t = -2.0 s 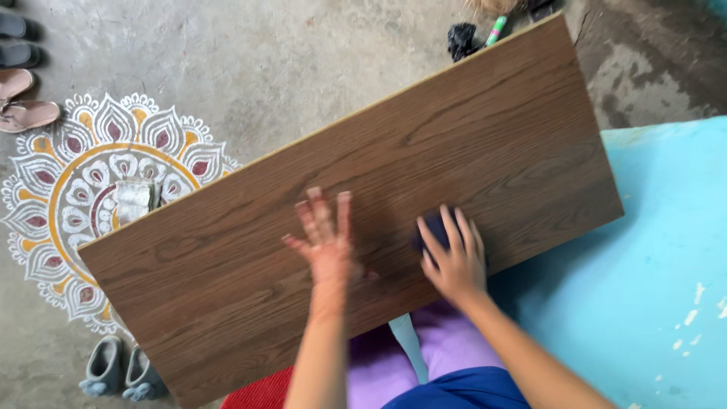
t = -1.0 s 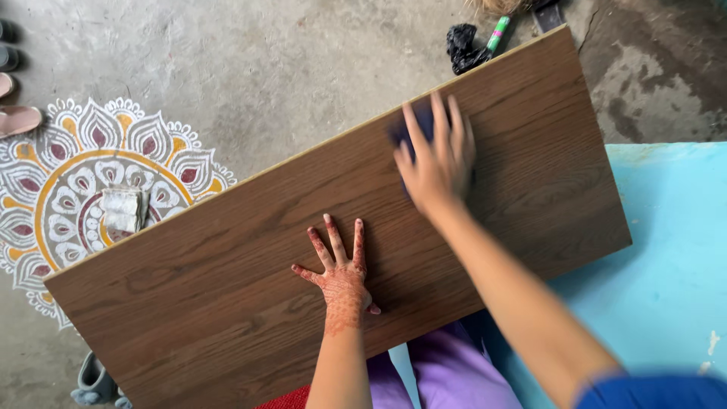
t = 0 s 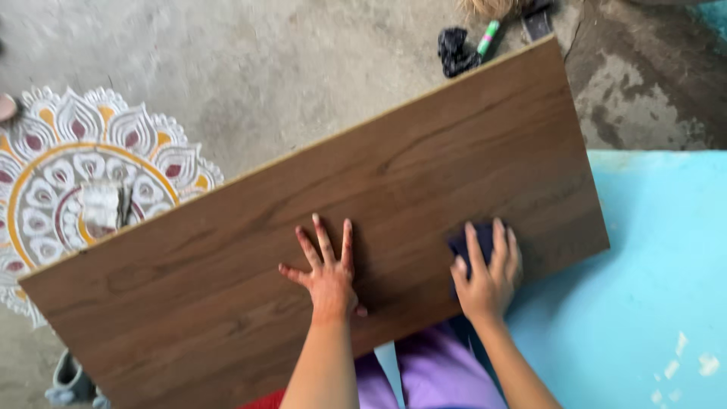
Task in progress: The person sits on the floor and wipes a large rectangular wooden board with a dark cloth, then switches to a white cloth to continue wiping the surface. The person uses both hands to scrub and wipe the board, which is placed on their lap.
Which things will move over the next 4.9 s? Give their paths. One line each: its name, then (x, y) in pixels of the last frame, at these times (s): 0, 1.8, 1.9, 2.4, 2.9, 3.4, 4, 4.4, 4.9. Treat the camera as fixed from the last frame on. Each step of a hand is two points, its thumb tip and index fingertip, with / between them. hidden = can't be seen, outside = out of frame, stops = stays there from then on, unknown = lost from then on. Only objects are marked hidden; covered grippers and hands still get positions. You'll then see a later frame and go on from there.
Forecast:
dark navy cloth: (477, 249) (430, 97) (407, 109) (474, 169) (507, 208) (583, 222) (596, 236) (587, 245) (436, 320)
left hand: (366, 317)/(346, 222) (370, 320)/(342, 227) (369, 324)/(342, 228) (372, 321)/(343, 226) (378, 323)/(345, 228) (377, 327)/(342, 233) (377, 328)/(345, 232) (375, 326)/(346, 231) (356, 294)/(342, 226)
right hand: (455, 249)/(464, 218) (403, 120)/(405, 92) (398, 142)/(386, 109) (452, 190)/(497, 159) (480, 222)/(505, 192) (550, 225)/(585, 202) (573, 227)/(620, 219) (575, 240)/(616, 234) (419, 323)/(449, 301)

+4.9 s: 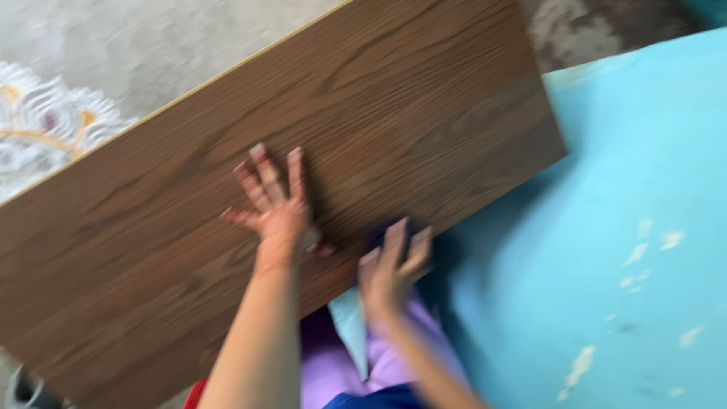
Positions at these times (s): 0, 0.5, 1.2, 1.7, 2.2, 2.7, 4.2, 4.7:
dark navy cloth: (398, 242) (207, 365) (172, 360) (353, 208) (64, 285) (2, 402) (88, 380) (471, 131)
left hand: (314, 227)/(287, 146) (111, 370)/(70, 374) (65, 389)/(100, 368) (49, 400)/(98, 365) (46, 406)/(85, 364) outside/(89, 375) (92, 361)/(23, 340) (164, 323)/(65, 297)
right hand: (381, 249)/(409, 220) (190, 362)/(243, 335) (173, 378)/(143, 351) (339, 195)/(363, 180) (102, 313)/(45, 284) outside outside/(43, 399) (425, 110)/(453, 95)

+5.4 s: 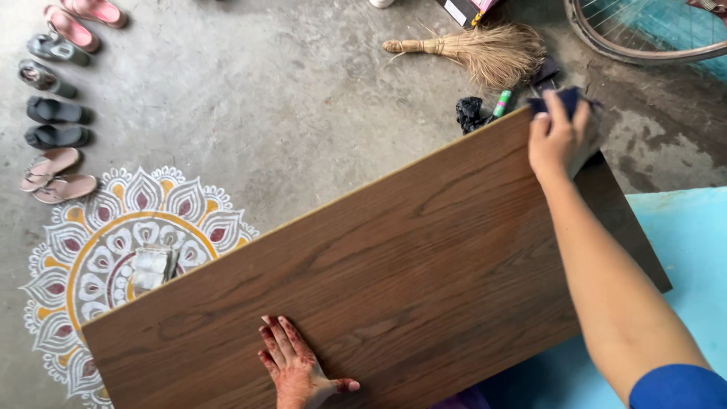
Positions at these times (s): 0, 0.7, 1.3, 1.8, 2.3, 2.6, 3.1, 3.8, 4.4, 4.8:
dark navy cloth: (560, 114) (561, 138) (360, 314) (364, 377) (272, 345) (173, 408) outside outside outside outside
left hand: (356, 386)/(277, 317) (350, 394)/(270, 322) (347, 378)/(272, 318) outside outside outside outside outside outside outside
right hand: (541, 115)/(549, 94) (536, 149)/(544, 122) (364, 328)/(353, 297) (357, 344)/(388, 328) (290, 296)/(282, 273) (215, 368)/(200, 337) outside outside outside outside

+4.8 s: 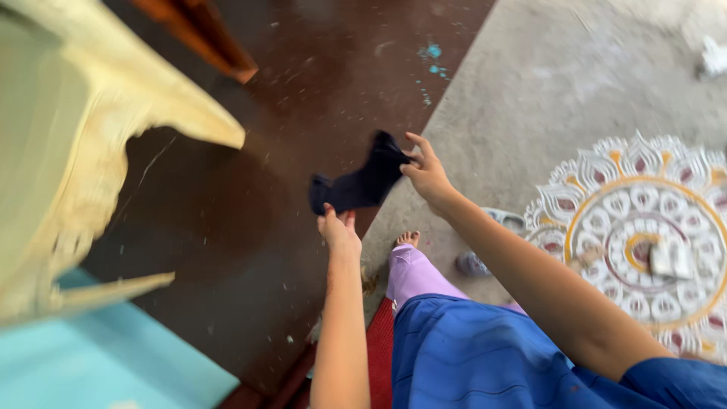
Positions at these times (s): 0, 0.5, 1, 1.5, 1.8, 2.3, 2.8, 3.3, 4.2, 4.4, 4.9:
folded white cloth: (671, 259) (671, 259) (671, 259) (671, 259) (671, 259) (662, 275) (634, 233) outside outside outside outside
left hand: (329, 203)/(330, 204) (544, 191)/(543, 166) (703, 207)/(718, 231) (726, 237)/outside outside (672, 217)/(651, 223) (656, 190)/(628, 213) outside outside outside outside
right hand: (404, 170)/(407, 140) (609, 168)/(542, 162) outside outside/(720, 252) (693, 282)/(698, 305) (692, 280)/(693, 289) (660, 251)/(655, 264) outside outside outside outside

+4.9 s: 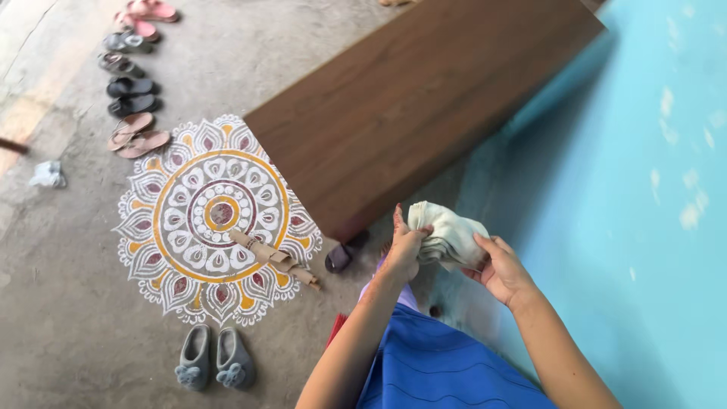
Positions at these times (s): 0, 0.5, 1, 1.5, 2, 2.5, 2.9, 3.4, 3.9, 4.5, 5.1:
folded white cloth: (448, 235) (434, 121) (409, 119) (383, 86) (351, 122) (333, 116) (301, 99) (351, 168) (292, 111) (292, 107) (397, 165)
left hand: (432, 228)/(399, 205) (424, 135)/(409, 100) (397, 125)/(390, 126) (364, 149)/(341, 151) (316, 194)/(320, 198) (310, 187)/(317, 189) (307, 190)/(316, 192) (304, 193)/(315, 193) (303, 193)/(318, 192) (292, 193)/(319, 186) (313, 201)/(325, 204)
right hand: (477, 233)/(473, 236) (454, 121)/(447, 98) (430, 69)/(418, 93) (365, 89)/(365, 66) (337, 138)/(317, 122) (317, 124)/(300, 105) (281, 102)/(265, 78) (338, 179)/(314, 172) (274, 113)/(263, 105) (277, 111)/(267, 108) (405, 179)/(388, 188)

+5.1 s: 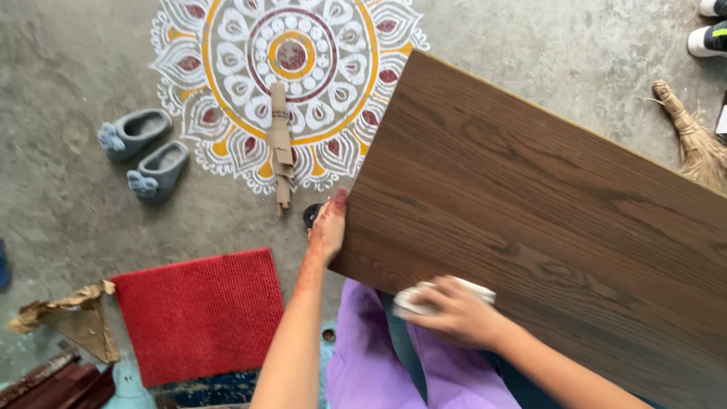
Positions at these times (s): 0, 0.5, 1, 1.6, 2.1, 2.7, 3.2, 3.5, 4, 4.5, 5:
folded white cloth: (443, 298) (364, 255) (380, 218) (379, 266) (439, 220) (446, 134) (412, 112) (572, 173) (438, 112) (518, 100) (658, 146)
left hand: (339, 193)/(348, 195) (328, 186)/(359, 198) (313, 191)/(351, 197) (337, 211)/(349, 204) (363, 153)/(337, 142) (367, 150)/(358, 151) (359, 150)/(335, 128) (371, 138)/(360, 103) (380, 156)/(352, 114) (392, 158)/(362, 144) (391, 157)/(363, 144)
right hand: (431, 325)/(406, 317) (347, 282)/(325, 275) (371, 212)/(348, 203) (362, 282)/(337, 277) (413, 219)/(415, 188) (422, 134)/(431, 102) (390, 102)/(394, 67) (582, 156)/(603, 143) (428, 97)/(438, 78) (527, 64)/(545, 43) (675, 129)/(696, 108)

